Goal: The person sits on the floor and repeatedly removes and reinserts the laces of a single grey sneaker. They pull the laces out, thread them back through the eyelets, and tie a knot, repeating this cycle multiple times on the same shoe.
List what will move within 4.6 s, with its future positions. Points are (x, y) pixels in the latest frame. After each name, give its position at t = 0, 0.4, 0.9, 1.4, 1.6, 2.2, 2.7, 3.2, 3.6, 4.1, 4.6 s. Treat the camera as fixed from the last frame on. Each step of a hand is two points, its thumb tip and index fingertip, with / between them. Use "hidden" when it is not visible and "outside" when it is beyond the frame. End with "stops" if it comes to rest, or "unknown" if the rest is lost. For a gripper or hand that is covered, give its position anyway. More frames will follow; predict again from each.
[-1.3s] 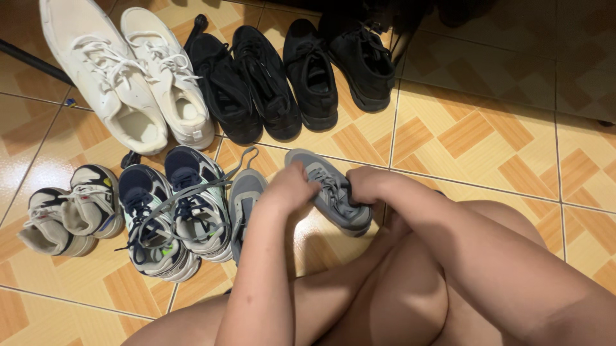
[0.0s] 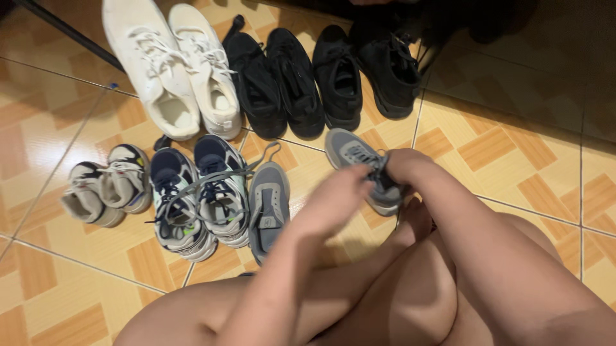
grey sneaker without laces: (269, 210) (277, 216) (326, 207) (324, 206) (320, 210) stops
loose grey shoelace: (217, 177) (217, 177) (217, 177) (254, 190) (263, 208) (302, 117) (294, 94) (282, 119) (280, 146) (260, 162) (259, 163)
left hand: (367, 183)/(366, 169) (261, 203)/(258, 198) (271, 172)/(274, 168) (239, 154)/(237, 153) (284, 155)/(280, 153) (204, 133)/(211, 141) (48, 139)/(57, 165) outside outside (140, 142)/(145, 145) (300, 178)/(297, 172)
right hand: (388, 168)/(387, 175) (353, 172)/(351, 166) (341, 210)/(331, 172) (336, 210)/(328, 169) (313, 197)/(316, 143) (420, 82)/(396, 94) (528, 31)/(511, 62) (593, 72)/(574, 67) (550, 41)/(529, 39) (366, 163)/(347, 149) (332, 169)/(324, 165)

